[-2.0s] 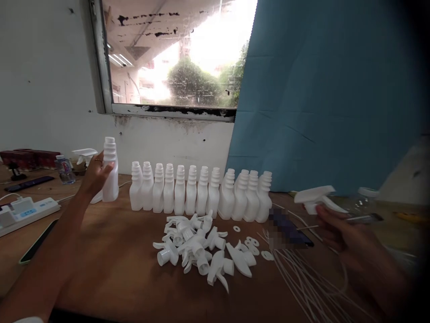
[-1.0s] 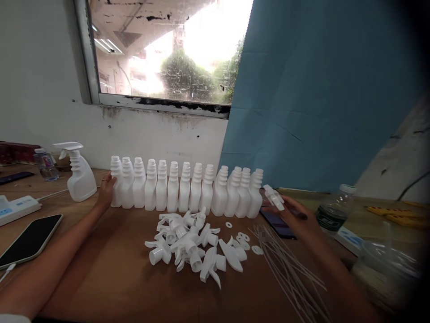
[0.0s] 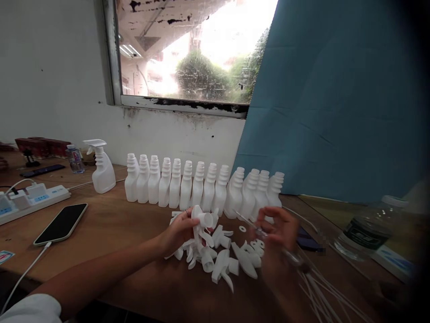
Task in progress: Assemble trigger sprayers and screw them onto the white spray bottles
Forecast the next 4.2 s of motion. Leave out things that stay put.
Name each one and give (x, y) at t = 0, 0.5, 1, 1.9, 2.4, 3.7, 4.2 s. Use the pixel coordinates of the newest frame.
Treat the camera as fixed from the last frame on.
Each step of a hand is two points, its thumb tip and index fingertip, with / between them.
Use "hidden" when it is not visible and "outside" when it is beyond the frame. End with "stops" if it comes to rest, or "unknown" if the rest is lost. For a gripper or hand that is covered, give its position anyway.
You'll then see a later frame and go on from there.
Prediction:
white plastic spray bottle: (103, 173) (103, 173) (103, 173) (103, 173) (103, 173) (105, 176) (140, 122)
white trigger sprayer head: (203, 222) (193, 218) (190, 217) (187, 225) (190, 227) hidden hidden
white trigger sprayer head: (96, 145) (96, 145) (96, 145) (96, 145) (96, 145) (96, 145) (185, 104)
small dark-handled screwdriver: (282, 250) (289, 245) (234, 253) (232, 248) (227, 259) (289, 226) (301, 225)
left hand: (201, 220)/(202, 220) (191, 206)/(195, 217) (197, 212)/(191, 221) (193, 208)/(194, 224) (193, 206)/(193, 220) (109, 162)/(108, 177) (131, 141)/(132, 137)
right hand: (263, 228)/(255, 212) (266, 226)/(262, 217) (223, 245)/(217, 247) (218, 238)/(210, 240) (213, 249)/(196, 239) (272, 209)/(266, 224) (292, 207)/(271, 213)

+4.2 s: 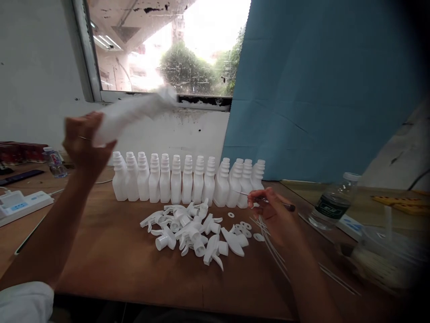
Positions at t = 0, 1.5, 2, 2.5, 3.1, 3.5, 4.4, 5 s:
white plastic spray bottle: (121, 118) hidden (109, 178) stops
white trigger sprayer head: (166, 98) (317, 192) (311, 193) (319, 194) (209, 215) (187, 223) (213, 215) (194, 226)
small dark-handled screwdriver: (275, 203) (340, 217) (333, 212) (343, 214) (219, 242) (221, 245) (250, 222) (238, 250)
thin white dip tube: hidden (272, 133) (271, 145) (279, 146) (226, 199) (251, 187) (270, 174) (249, 201)
right hand: (267, 188)/(251, 195) (299, 188)/(312, 185) (294, 187)/(310, 177) (304, 187)/(319, 179) (204, 228)/(212, 196) (208, 228)/(200, 217) (232, 206)/(232, 206) (217, 229)/(221, 226)

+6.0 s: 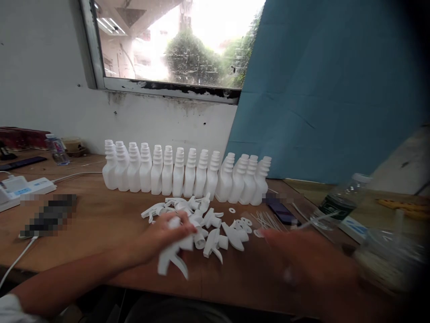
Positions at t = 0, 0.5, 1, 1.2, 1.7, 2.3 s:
white trigger sprayer head: (173, 251) (174, 204) (177, 216) (175, 219) (174, 223) (173, 218)
small dark-handled screwdriver: (289, 274) (260, 243) (238, 219) (224, 224) (219, 231) (214, 235)
left hand: (192, 225)/(183, 231) (177, 189)/(179, 198) (181, 200)/(181, 210) (181, 200)/(180, 212) (180, 202)/(178, 212) (179, 199)/(177, 210)
right hand: (281, 237)/(268, 236) (276, 196)/(284, 208) (234, 204)/(220, 214) (215, 213)/(208, 222) (207, 223)/(197, 235) (203, 228)/(192, 236)

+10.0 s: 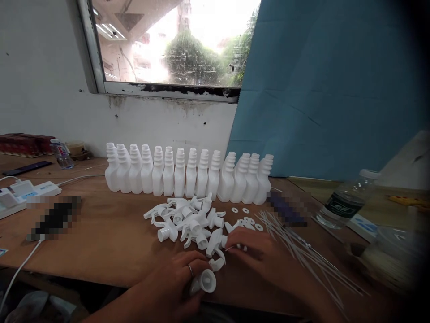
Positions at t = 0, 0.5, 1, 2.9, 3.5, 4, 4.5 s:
white trigger sprayer head: (206, 278) (196, 266) (196, 261) (203, 263) (200, 262) (197, 261) (195, 263)
thin white dip tube: hidden hidden hidden hidden (291, 205) (232, 204) (223, 201)
white ring gasket: (227, 249) (197, 264) hidden hidden hidden hidden hidden
left hand: (198, 295)/(214, 276) (188, 275)/(211, 259) (190, 273)/(200, 264) (189, 266)/(199, 255) (191, 272)/(202, 249) (194, 272)/(204, 249) (194, 272)/(201, 260)
right hand: (231, 248)/(228, 254) (206, 273)/(195, 272) (204, 271)/(199, 267) (273, 232)/(270, 231) (301, 220)/(299, 221) (222, 208)/(224, 234) (212, 211)/(209, 237)

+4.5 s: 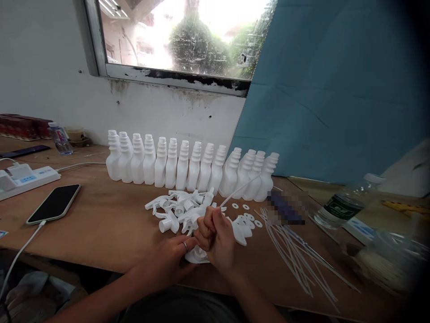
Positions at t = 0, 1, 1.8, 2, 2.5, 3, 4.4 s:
white plastic spray bottle: (114, 158) (114, 158) (114, 158) (113, 158) (131, 161) (152, 171) (217, 244)
white trigger sprayer head: (197, 255) (201, 248) (319, 184) (313, 184) (291, 182) (271, 185) (220, 185)
thin white dip tube: (230, 196) hidden (230, 165) (233, 171) (216, 181) (213, 186) hidden
left hand: (195, 263)/(202, 253) (197, 259)/(198, 243) (115, 160)/(106, 153) (119, 165)/(113, 159) (122, 165)/(119, 153) (137, 174)/(141, 162) (208, 179)/(216, 174)
right hand: (218, 206)/(214, 232) (206, 231)/(202, 208) (315, 189)/(328, 184) (316, 187)/(329, 183) (295, 188)/(302, 179) (276, 191)/(281, 183) (215, 203)/(213, 191)

